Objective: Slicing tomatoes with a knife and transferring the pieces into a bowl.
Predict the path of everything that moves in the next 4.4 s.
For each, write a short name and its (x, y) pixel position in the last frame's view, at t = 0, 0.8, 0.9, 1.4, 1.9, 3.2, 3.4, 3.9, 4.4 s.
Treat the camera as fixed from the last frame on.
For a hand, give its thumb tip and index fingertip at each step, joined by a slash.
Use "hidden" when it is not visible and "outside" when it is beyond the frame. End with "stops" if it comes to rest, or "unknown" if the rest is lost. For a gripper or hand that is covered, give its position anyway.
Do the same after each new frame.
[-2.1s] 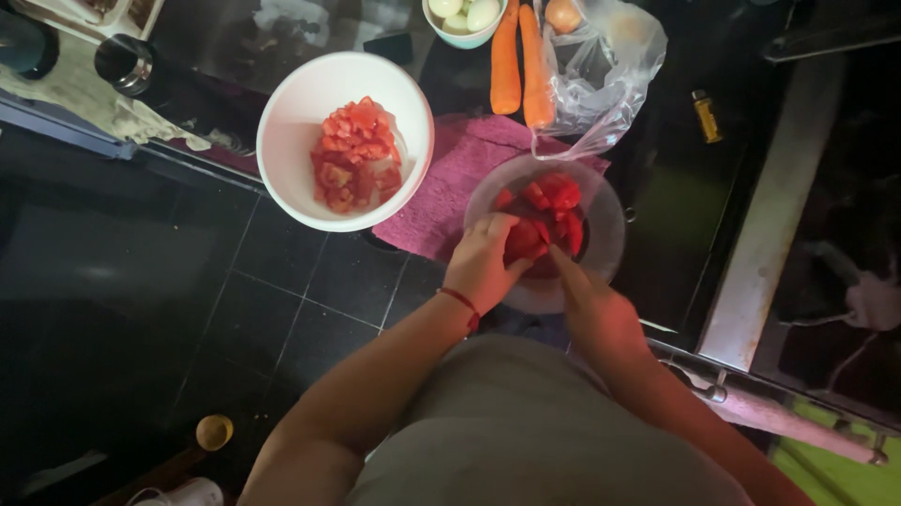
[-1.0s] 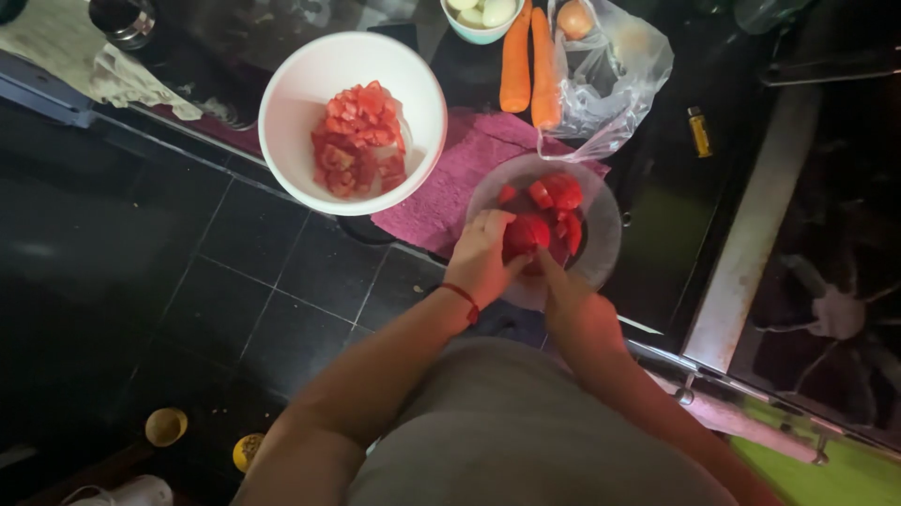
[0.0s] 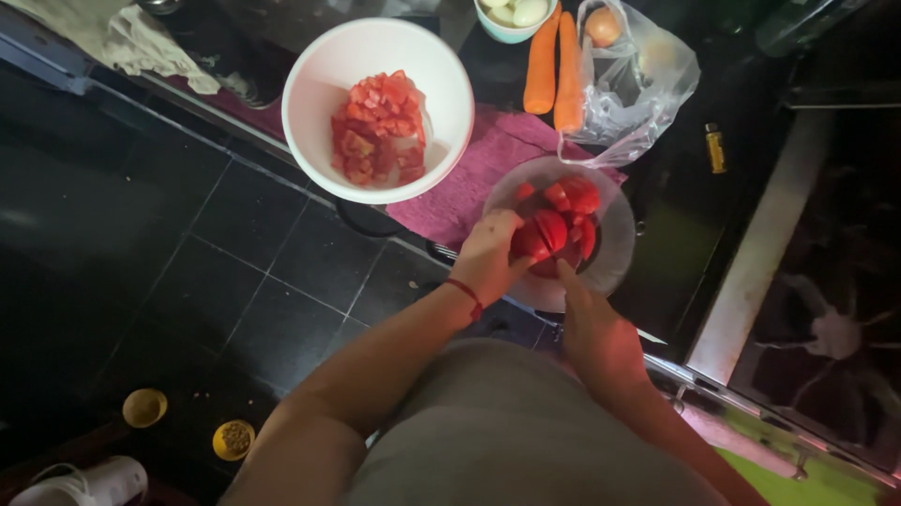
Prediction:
kitchen knife with dark handle: (555, 256) (553, 266) (546, 260) (533, 249) (587, 312) (569, 251) (564, 239) (584, 292) (559, 259)
left hand: (534, 260)/(524, 222) (527, 259)/(515, 228) (529, 258)/(515, 225) (523, 257)/(516, 224) (527, 239)/(569, 221) (553, 258)/(542, 206) (552, 259)/(541, 207) (555, 264)/(533, 207) (544, 264)/(533, 215)
right hand: (570, 302)/(562, 264) (574, 321)/(563, 274) (566, 314)/(558, 269) (549, 293)/(538, 249) (615, 365)/(612, 327) (579, 295)/(572, 257) (578, 289)/(567, 242) (600, 344)/(595, 297) (573, 303)/(567, 262)

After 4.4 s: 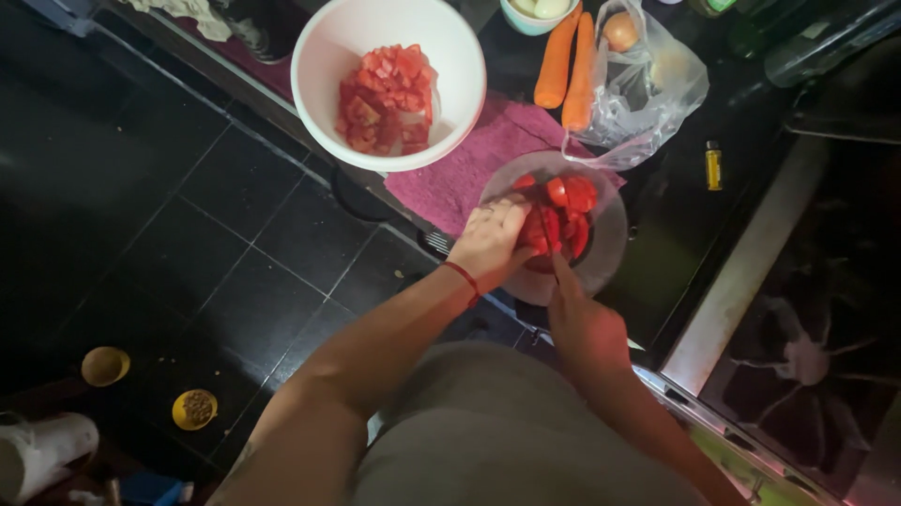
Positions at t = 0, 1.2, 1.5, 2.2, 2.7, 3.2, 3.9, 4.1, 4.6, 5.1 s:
kitchen knife with dark handle: (550, 249) (551, 289) (542, 266) (531, 238) (529, 246) (530, 243) (542, 271) (555, 299) (602, 302) (653, 232)
left hand: (534, 255)/(529, 204) (532, 252)/(525, 202) (531, 251)/(522, 209) (528, 249)/(523, 210) (525, 249)/(520, 206) (525, 245)/(524, 207) (528, 247)/(524, 209) (529, 247)/(525, 208) (511, 259)/(503, 216) (396, 286)/(391, 265)
right hand: (558, 294)/(557, 253) (567, 338)/(566, 298) (552, 313)/(552, 268) (528, 282)/(529, 239) (533, 294)/(532, 251) (536, 290)/(533, 243) (557, 326)/(547, 281) (575, 351)/(560, 303) (609, 318)/(610, 310) (604, 292)/(596, 287)

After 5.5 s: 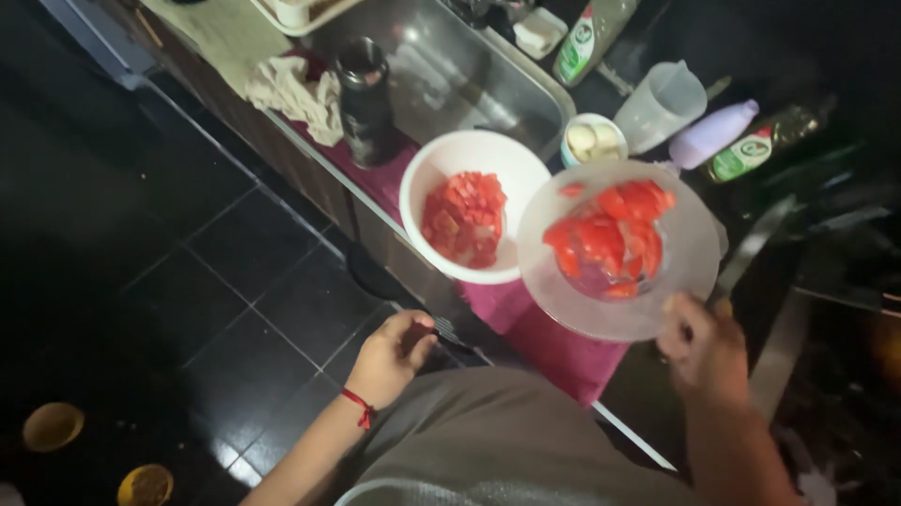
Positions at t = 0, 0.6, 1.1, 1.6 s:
kitchen knife with dark handle: (743, 261) (656, 190) (650, 339) (660, 387)
frosted glass plate: (618, 250) (591, 152) (634, 303) (594, 338)
sliced red tomato: (597, 242) (474, 212) stops
left hand: (431, 339)/(432, 326) (386, 301)/(386, 288) (412, 226)/(414, 213) (589, 135)/(595, 107)
right hand: (679, 334)/(680, 331) (640, 182)/(649, 203) (628, 390)/(649, 355) (599, 410)/(610, 396)

